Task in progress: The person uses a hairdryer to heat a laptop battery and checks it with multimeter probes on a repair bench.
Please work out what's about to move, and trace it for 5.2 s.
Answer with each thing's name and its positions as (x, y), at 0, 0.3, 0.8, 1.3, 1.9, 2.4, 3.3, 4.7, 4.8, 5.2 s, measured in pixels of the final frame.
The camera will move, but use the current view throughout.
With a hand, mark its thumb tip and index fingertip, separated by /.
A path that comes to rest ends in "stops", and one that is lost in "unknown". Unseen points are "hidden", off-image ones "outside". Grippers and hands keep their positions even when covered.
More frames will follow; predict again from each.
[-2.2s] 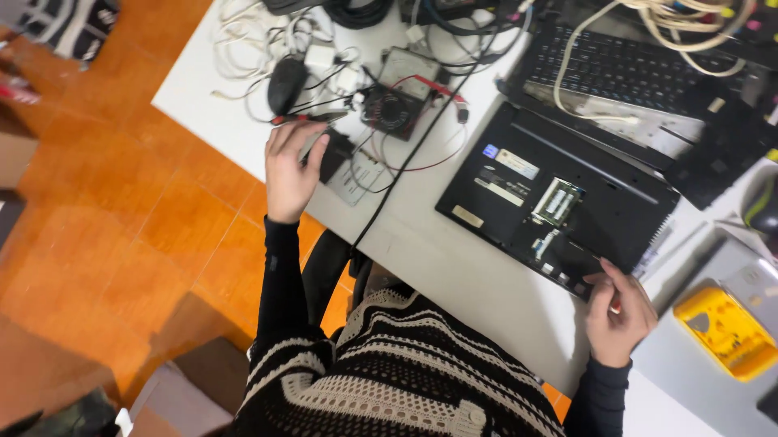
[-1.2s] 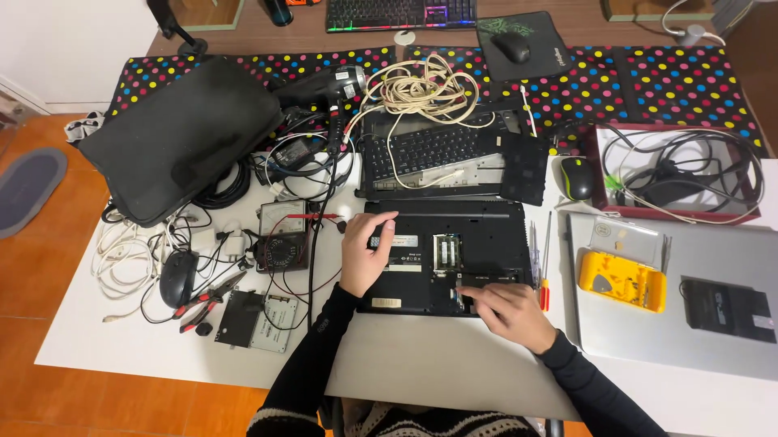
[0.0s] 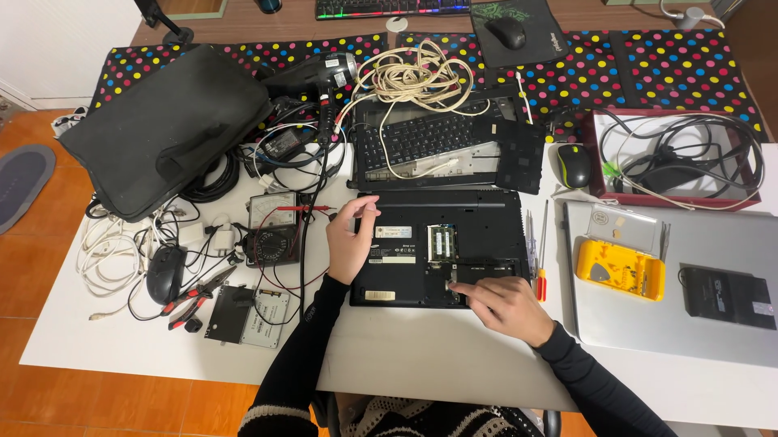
black laptop battery: (439, 199) (439, 199) (439, 199) (439, 199) (439, 199) (439, 199) (439, 199) (443, 220) stops
left hand: (373, 205)/(376, 198) (386, 216)/(377, 198) (360, 215)/(362, 200) (361, 213)/(360, 195) (371, 218)/(360, 195) (386, 229)/(384, 209) (389, 237)/(372, 208) (395, 235)/(372, 208) stops
right hand: (471, 296)/(454, 285) (489, 276)/(478, 263) (513, 253)/(519, 233) (510, 253)/(517, 232) (512, 259)/(514, 234) (507, 263)/(512, 237) (494, 243)/(498, 220) (441, 234)/(446, 219) (441, 232)/(447, 217) (442, 229)/(447, 212)

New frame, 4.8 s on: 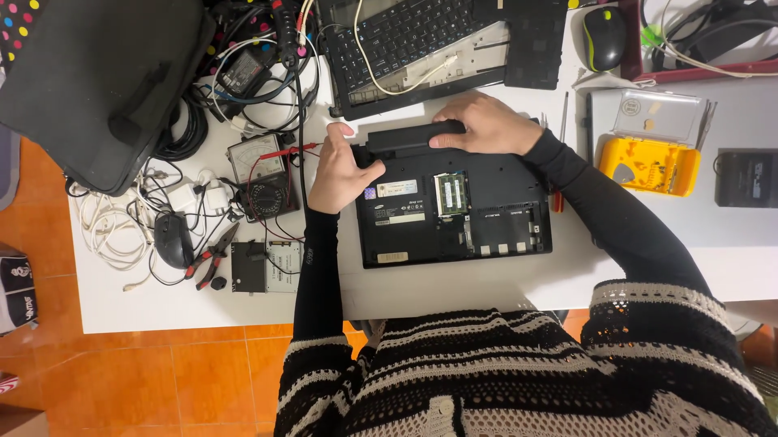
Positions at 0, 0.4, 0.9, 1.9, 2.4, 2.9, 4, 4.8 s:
black laptop battery: (433, 135) (435, 130) (432, 133) (439, 147) (397, 165) (383, 180) (378, 178) (381, 190)
left hand: (380, 161)/(347, 132) (382, 161)/(349, 132) (381, 164)/(349, 137) (419, 136)/(429, 106) (367, 132)/(379, 109) (343, 138)/(387, 145) (332, 157)/(371, 142) (335, 177)/(375, 159)
right hand: (434, 148)/(439, 123) (435, 144)/(440, 117) (433, 145)/(435, 117) (461, 149)/(447, 133) (430, 227)/(418, 181) (421, 250)/(418, 197) (426, 224)/(427, 185) (430, 218)/(429, 191)

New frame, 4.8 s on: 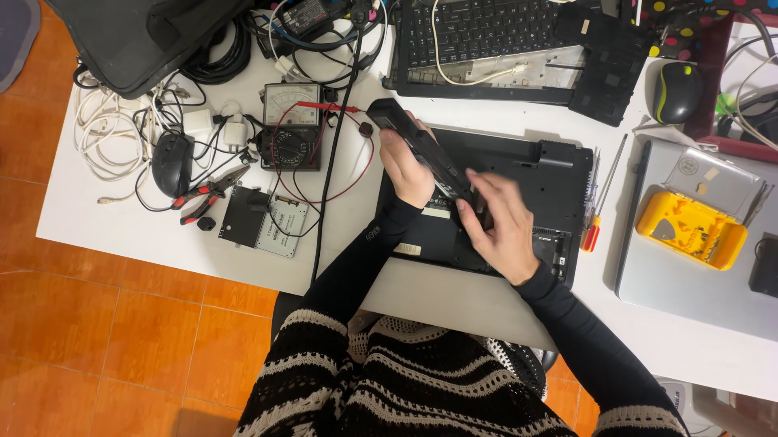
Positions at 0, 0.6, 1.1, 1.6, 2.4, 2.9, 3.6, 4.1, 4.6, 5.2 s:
black laptop battery: (425, 155) (426, 162) (419, 140) (204, 92) (128, 100) (365, 58) (449, 123) (439, 113) (415, 93) (400, 83)
red multimeter probe: (329, 107) (329, 107) (329, 107) (316, 100) (288, 86) (482, 151) (478, 151) (470, 155) (458, 170) (456, 171)
left hand: (383, 130)/(422, 130) (405, 144)/(427, 131) (405, 134)/(414, 118) (108, 84)/(159, 41) outside/(57, 62) (312, 21)/outside (452, 78)/(460, 79) (436, 69)/(444, 76) (397, 49)/(413, 68) (371, 44)/(395, 51)
right hand: (459, 202)/(468, 174) (447, 211)/(450, 182) (456, 192)/(457, 169) (326, 111)/(318, 102) (292, 94)/(275, 83) (463, 158)/(469, 157) (473, 176)/(477, 153) (468, 181)/(468, 163) (460, 197)/(458, 179) (459, 197)/(457, 180)

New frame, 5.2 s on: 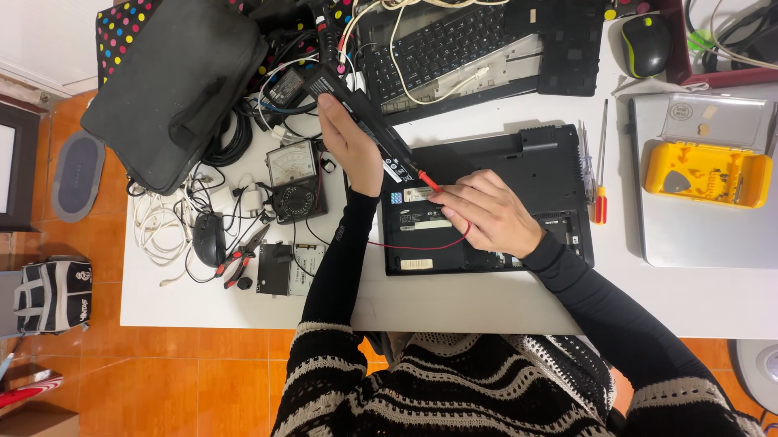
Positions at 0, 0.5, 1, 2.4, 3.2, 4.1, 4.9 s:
black laptop battery: (365, 124) (360, 134) (400, 136) (407, 132) (404, 126) (409, 131) (416, 137)
red multimeter probe: (434, 186) (442, 181) (452, 170) (450, 167) (447, 175) (452, 176) (467, 171)
left hand: (329, 102)/(354, 99) (310, 98)/(351, 106) (386, 94)/(431, 96) (413, 99)/(420, 81) (416, 101)/(411, 74) (423, 110)/(409, 74) (435, 111)/(422, 87)
right hand: (443, 209)/(435, 194) (450, 203)/(441, 192) (456, 192)/(450, 177) (455, 194)/(450, 175) (453, 199)/(448, 182) (461, 194)/(454, 182) (477, 179)/(467, 169)

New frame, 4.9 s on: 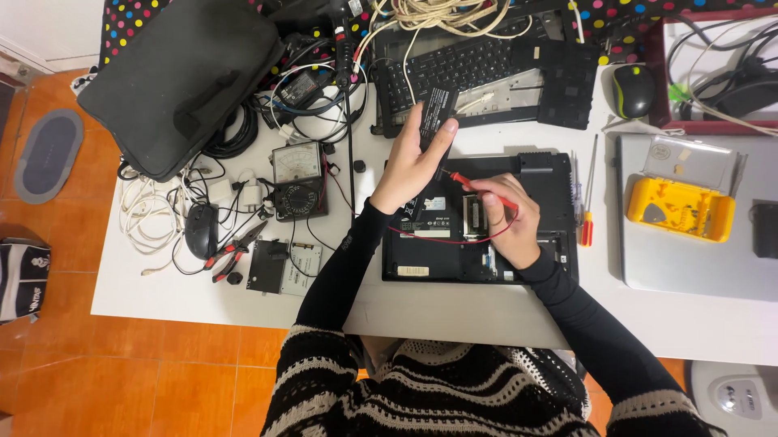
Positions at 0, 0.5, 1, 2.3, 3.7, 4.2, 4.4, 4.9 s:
black laptop battery: (429, 151) (425, 153) (425, 156) (427, 150) (391, 147) (406, 146) stops
red multimeter probe: (474, 187) (473, 196) (469, 198) (465, 193) (486, 182) (463, 193) (462, 193) (457, 197)
left hand: (451, 128)/(439, 106) (452, 134)/(434, 110) (458, 136)/(434, 111) (451, 135)/(431, 121) (402, 121)/(386, 117) (391, 100)/(400, 104) (391, 104)/(406, 90) (381, 101)/(398, 90)
right hand: (483, 195)/(474, 185) (477, 202)/(473, 196) (467, 204)/(472, 196) (460, 211)/(461, 185) (487, 196)/(485, 183) (465, 206)/(465, 187) (463, 207)/(463, 187) (458, 212)/(457, 193)

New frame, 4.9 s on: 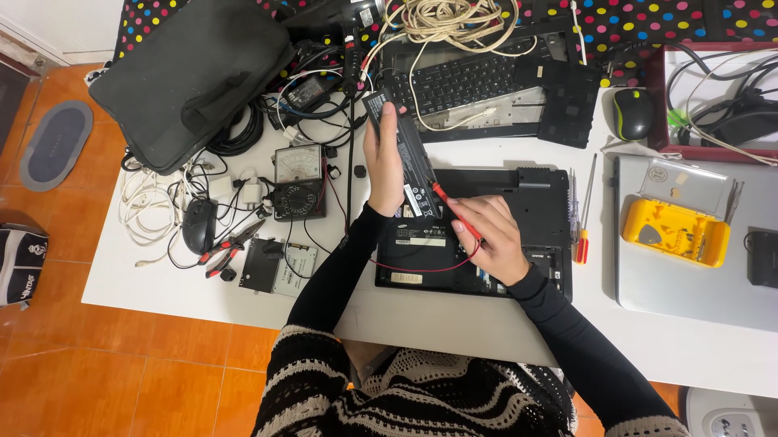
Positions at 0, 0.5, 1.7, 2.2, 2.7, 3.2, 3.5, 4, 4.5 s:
black laptop battery: (405, 154) (393, 149) (384, 143) stops
left hand: (385, 111)/(402, 102) (366, 106)/(382, 98) (351, 99)/(373, 94) (344, 99)/(366, 93) stops

